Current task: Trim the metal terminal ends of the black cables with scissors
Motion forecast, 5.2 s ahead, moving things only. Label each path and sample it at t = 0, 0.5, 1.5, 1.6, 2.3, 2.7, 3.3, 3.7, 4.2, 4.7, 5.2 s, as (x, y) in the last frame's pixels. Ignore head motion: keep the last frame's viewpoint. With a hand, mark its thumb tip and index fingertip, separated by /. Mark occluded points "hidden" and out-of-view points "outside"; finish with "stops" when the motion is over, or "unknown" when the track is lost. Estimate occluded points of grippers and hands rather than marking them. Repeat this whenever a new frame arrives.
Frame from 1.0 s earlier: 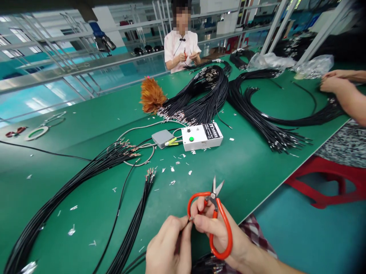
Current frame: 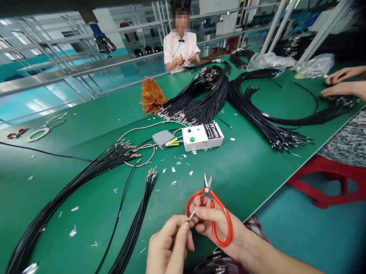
orange-handled scissors: (208, 203) (210, 213) (219, 208) (218, 209) (219, 209) (214, 208) (220, 233) (219, 230) (216, 228) (218, 231) (209, 228)
black cable with metal tip: (186, 224) (183, 220) (187, 227) (187, 228) (188, 221) (189, 219) (187, 217) (189, 219) (189, 220) (181, 217) (183, 219)
left hand: (192, 223)/(195, 236) (186, 218)/(189, 225) (193, 226)/(198, 228) (193, 225)/(198, 227) (193, 217)/(191, 229) (193, 217)/(196, 227) (191, 215)/(195, 225) (196, 219)/(199, 229) (196, 219)/(197, 229) (187, 216)/(190, 225) (189, 216)/(191, 228)
right hand: (194, 210)/(195, 210) (192, 223)/(197, 219) (201, 222)/(205, 218) (202, 221)/(208, 216) (198, 219)/(209, 213) (195, 218)/(205, 211) (201, 250)/(226, 241) (202, 243)/(228, 235) (198, 240)/(226, 234) (200, 245)/(226, 235) (192, 244)/(217, 234)

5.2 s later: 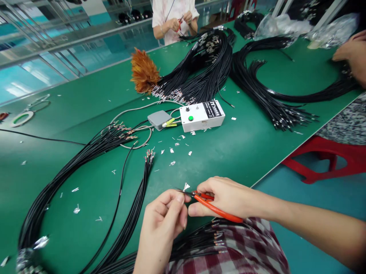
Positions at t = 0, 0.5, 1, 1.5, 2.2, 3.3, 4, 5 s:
orange-handled scissors: (207, 202) (207, 202) (205, 203) (211, 204) (212, 206) (217, 195) (217, 193) (212, 181)
black cable with metal tip: (182, 195) (181, 196) (181, 196) (178, 197) (180, 208) (190, 216) (207, 230) (182, 193)
left hand: (187, 192)/(190, 203) (187, 193)/(190, 205) (186, 195)/(190, 208) (181, 195)/(186, 207) (190, 205)/(192, 210) (203, 211)/(206, 227) (203, 234)/(213, 235) (188, 191)/(188, 201)
right hand: (191, 216)/(214, 206) (191, 216)/(214, 207) (187, 215)/(212, 208) (196, 220)/(219, 209) (196, 219)/(221, 212) (208, 204)/(208, 204) (220, 233)/(212, 211) (187, 186)/(203, 184)

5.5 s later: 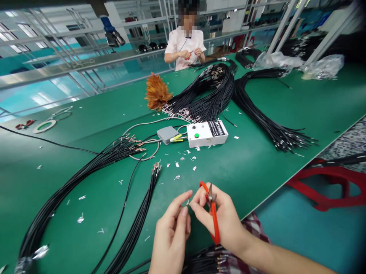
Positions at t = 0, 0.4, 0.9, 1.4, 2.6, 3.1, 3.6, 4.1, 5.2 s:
orange-handled scissors: (212, 205) (206, 202) (198, 207) (198, 206) (203, 197) (192, 205) (192, 209) (200, 206) (188, 210)
black cable with metal tip: (184, 209) (174, 205) (176, 210) (176, 209) (174, 212) (171, 219) (172, 221) (179, 213) (165, 229)
left hand: (192, 207)/(193, 195) (177, 202)/(178, 191) (179, 206)/(182, 194) (181, 205)/(181, 194) (178, 204)/(180, 194) (173, 205)/(179, 194) (175, 206)/(181, 196) (184, 208)/(180, 195) (169, 212)/(172, 197)
right hand: (192, 202)/(202, 206) (190, 209)/(204, 204) (185, 212)/(202, 207) (190, 207)/(205, 207) (189, 202)/(207, 204) (181, 208)/(196, 203) (181, 210)/(199, 210) (192, 205)/(205, 202) (180, 211)/(193, 206)

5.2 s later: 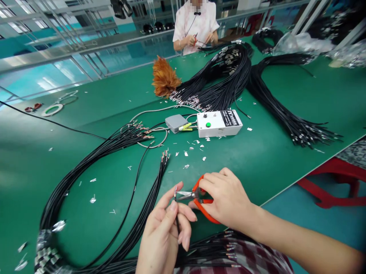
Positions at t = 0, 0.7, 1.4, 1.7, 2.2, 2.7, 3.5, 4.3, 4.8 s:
orange-handled scissors: (198, 198) (198, 198) (223, 201) (219, 201) (215, 203) (225, 182) (218, 199) (221, 191) (243, 176)
black cable with metal tip: (177, 215) (179, 218) (190, 206) (190, 210) (189, 211) (197, 212) (195, 201) (193, 197) (145, 183)
left hand: (181, 199)/(182, 184) (183, 201)/(187, 186) (202, 202)/(201, 206) (200, 203)/(206, 209) (197, 204)/(203, 208) (202, 209)/(208, 206) (202, 199)/(201, 208) (202, 196)/(202, 204) (136, 154)/(130, 152)
right hand: (190, 198)/(202, 194) (190, 195)/(206, 198) (212, 201)/(227, 203) (212, 198)/(223, 199) (215, 198)/(222, 202) (204, 199)/(217, 192) (210, 200)/(223, 199) (208, 192)/(225, 199) (230, 169)/(229, 182)

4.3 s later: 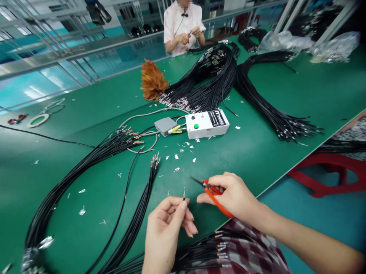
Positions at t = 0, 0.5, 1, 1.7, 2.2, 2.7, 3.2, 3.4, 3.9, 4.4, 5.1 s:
orange-handled scissors: (210, 192) (229, 176) (222, 181) (209, 189) (212, 190) (210, 188) (216, 190) (210, 187) (211, 192) (220, 193) (217, 214)
black cable with metal tip: (184, 200) (134, 190) hidden hidden hidden hidden hidden hidden hidden hidden hidden
black cable with metal tip: hidden hidden (196, 237) (186, 207) (182, 206) (185, 201) (186, 204) (187, 206) (181, 204) (188, 203) (184, 204)
left hand: (190, 199)/(191, 208) (123, 162)/(116, 160) (192, 238)/(197, 242) (193, 205)/(197, 211) (190, 207)/(195, 207) (186, 200)/(189, 209) (190, 202)/(193, 214) (189, 205)/(192, 215) (184, 205)/(189, 206) (190, 201)/(193, 214) (189, 205)/(193, 208)
right hand: (197, 195)/(214, 199) (216, 170)/(217, 182) (207, 179)/(213, 188) (196, 198)/(197, 198) (195, 194)/(200, 196) (192, 200)/(197, 193) (194, 201)/(204, 194) (196, 197)/(199, 192) (193, 200)/(200, 196) (196, 199)/(208, 196) (199, 230)/(221, 222)

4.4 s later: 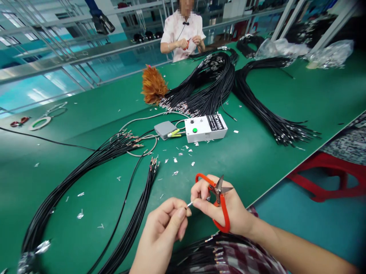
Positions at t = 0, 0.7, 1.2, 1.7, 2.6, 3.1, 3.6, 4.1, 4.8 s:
orange-handled scissors: (217, 198) (214, 219) (212, 218) (219, 218) (207, 216) (224, 197) (212, 221) (208, 199) (212, 174)
black cable with metal tip: (185, 208) (182, 208) (182, 210) (178, 203) (183, 205) (184, 218) (195, 230) (190, 216) (178, 212)
left hand: (188, 206)/(191, 219) (186, 209)/(190, 212) (185, 212)/(190, 209) (181, 205)/(183, 213) (188, 208)/(189, 216) (189, 217)/(194, 223) (201, 229)/(212, 240) (185, 221)/(191, 214) (187, 208)/(192, 209)
right hand: (193, 204)/(206, 201) (196, 235)/(218, 227) (194, 230)/(220, 222) (200, 223)/(223, 223) (187, 230)/(216, 219) (205, 212)/(219, 209) (214, 227)/(211, 223) (197, 222)/(199, 208) (210, 174)/(211, 174)

